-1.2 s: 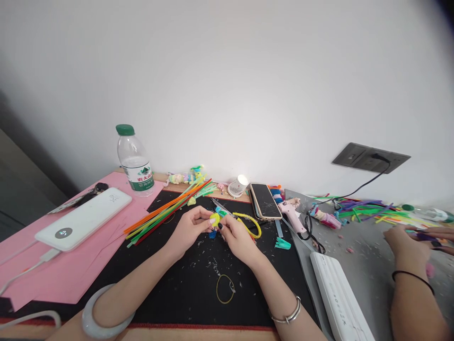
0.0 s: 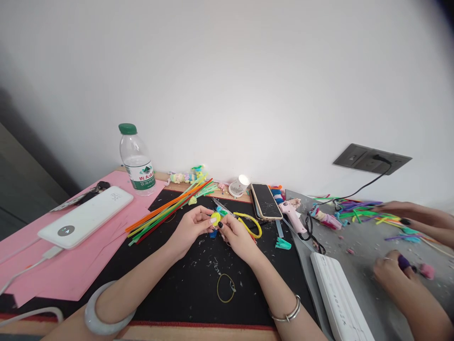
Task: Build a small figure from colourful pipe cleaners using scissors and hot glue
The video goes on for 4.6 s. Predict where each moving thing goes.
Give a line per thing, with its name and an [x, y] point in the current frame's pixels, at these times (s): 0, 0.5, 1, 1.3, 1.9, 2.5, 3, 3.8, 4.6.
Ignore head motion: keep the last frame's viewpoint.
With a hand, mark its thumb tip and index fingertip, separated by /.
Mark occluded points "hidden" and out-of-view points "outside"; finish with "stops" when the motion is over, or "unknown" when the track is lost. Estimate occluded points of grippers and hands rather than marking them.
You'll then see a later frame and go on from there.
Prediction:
left hand: [218, 219]/[215, 216] [219, 220]/[215, 216] [219, 220]/[215, 217] [218, 220]/[215, 217] [218, 220]/[215, 217] [220, 224]/[217, 221] [221, 227]/[216, 225] [216, 218]/[213, 216] [214, 214]/[211, 212]

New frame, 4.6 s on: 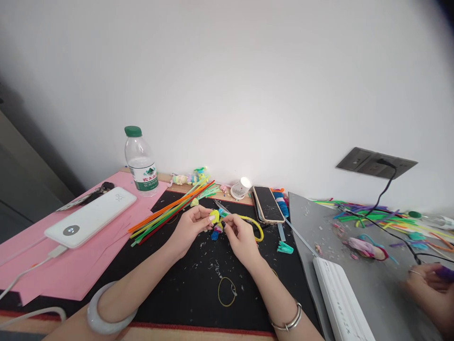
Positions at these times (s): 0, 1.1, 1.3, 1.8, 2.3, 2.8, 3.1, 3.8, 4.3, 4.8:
right hand: [226, 225]/[224, 226] [235, 220]/[227, 218] [234, 220]/[230, 224] [237, 218]/[245, 235] [243, 226]/[248, 227] [242, 220]/[248, 232] [243, 223]/[251, 230] [235, 219]/[235, 229] [228, 228]/[227, 235] [225, 229]/[225, 236]

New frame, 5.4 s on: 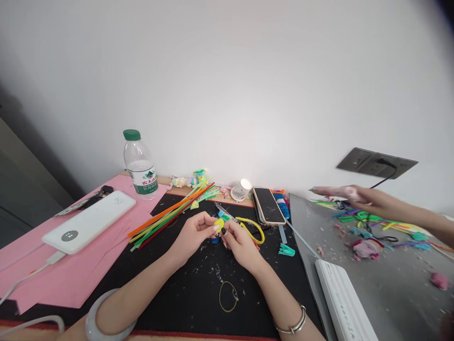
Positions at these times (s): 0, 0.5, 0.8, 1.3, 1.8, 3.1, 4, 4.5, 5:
pink hot glue gun: hidden [303, 212] [303, 212] [303, 212] [303, 212] [303, 212] [299, 209] [305, 206] [258, 218]
left hand: [222, 226]/[216, 226] [220, 222]/[216, 221] [220, 224]/[216, 223] [220, 223]/[213, 223] [223, 228]/[218, 220] [225, 231]/[222, 227] [221, 224]/[216, 219] [219, 224]/[215, 218] [217, 221]/[213, 215]
right hand: [224, 231]/[225, 238] [228, 227]/[230, 235] [227, 228]/[227, 235] [228, 228]/[228, 234] [229, 225]/[228, 230] [229, 226]/[230, 233] [301, 217]/[309, 211] [303, 213]/[307, 207] [251, 225]/[248, 219]

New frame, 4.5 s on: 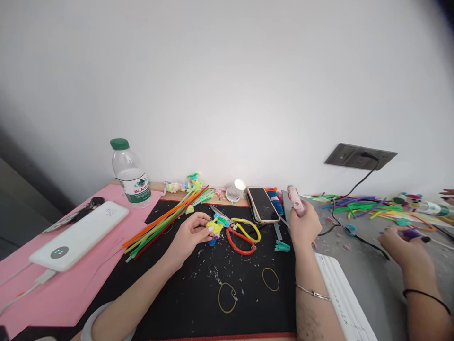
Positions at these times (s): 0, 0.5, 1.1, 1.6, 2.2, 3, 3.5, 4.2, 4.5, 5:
pink hot glue gun: [296, 202] [251, 218] [242, 220] [244, 220] [253, 212] [286, 208] [287, 213] stops
left hand: [214, 226]/[210, 221] [212, 224]/[208, 218] [213, 225]/[209, 219] [213, 224]/[208, 218] [212, 223]/[208, 217] [212, 223]/[209, 217] [213, 225]/[211, 218] [213, 228]/[217, 221] stops
right hand: [295, 209]/[299, 203] [246, 225]/[243, 219] [239, 228]/[237, 228] [240, 227]/[238, 227] [248, 220]/[247, 220] [280, 212]/[285, 203] [219, 228]/[216, 228] [222, 224]/[220, 224] stops

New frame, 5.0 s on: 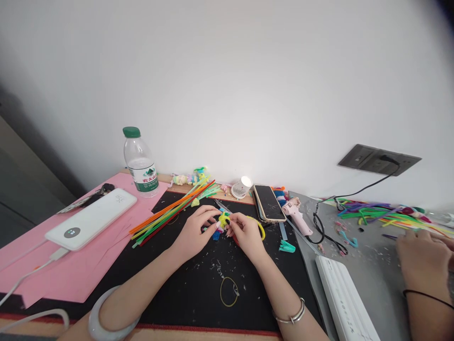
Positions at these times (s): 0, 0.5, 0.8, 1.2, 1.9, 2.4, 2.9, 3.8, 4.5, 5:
left hand: [217, 223]/[223, 215] [218, 226]/[227, 217] [218, 228]/[229, 219] [219, 229]/[230, 221] [217, 229]/[227, 222] [216, 229]/[226, 221] [218, 229]/[226, 221] [213, 216]/[212, 213] [211, 209]/[209, 217] [213, 212]/[207, 217]
right hand: [229, 221]/[226, 223] [229, 222]/[226, 227] [229, 222]/[226, 228] [230, 223]/[226, 229] [228, 222]/[225, 225] [227, 222]/[228, 216] [227, 222]/[227, 217] [232, 218]/[234, 214] [234, 215]/[236, 211] [234, 215]/[237, 211]

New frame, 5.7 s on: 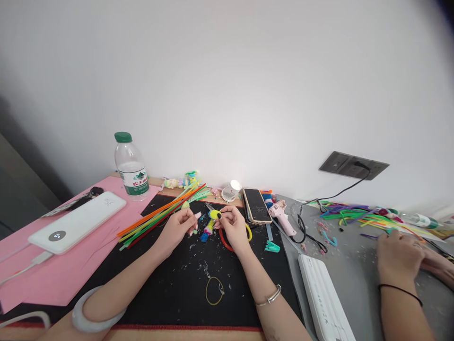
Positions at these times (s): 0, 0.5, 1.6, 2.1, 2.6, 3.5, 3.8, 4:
left hand: [201, 213]/[194, 224] [202, 213]/[201, 219] [202, 212]/[199, 220] [206, 222]/[202, 216] [208, 225]/[210, 214] [207, 224]/[212, 227] [207, 224]/[212, 226] [209, 225]/[213, 222]
right hand: [220, 215]/[223, 211] [219, 216]/[221, 212] [219, 220]/[221, 216] [225, 216]/[227, 213] [218, 219]/[221, 216] [214, 223]/[217, 220] stops

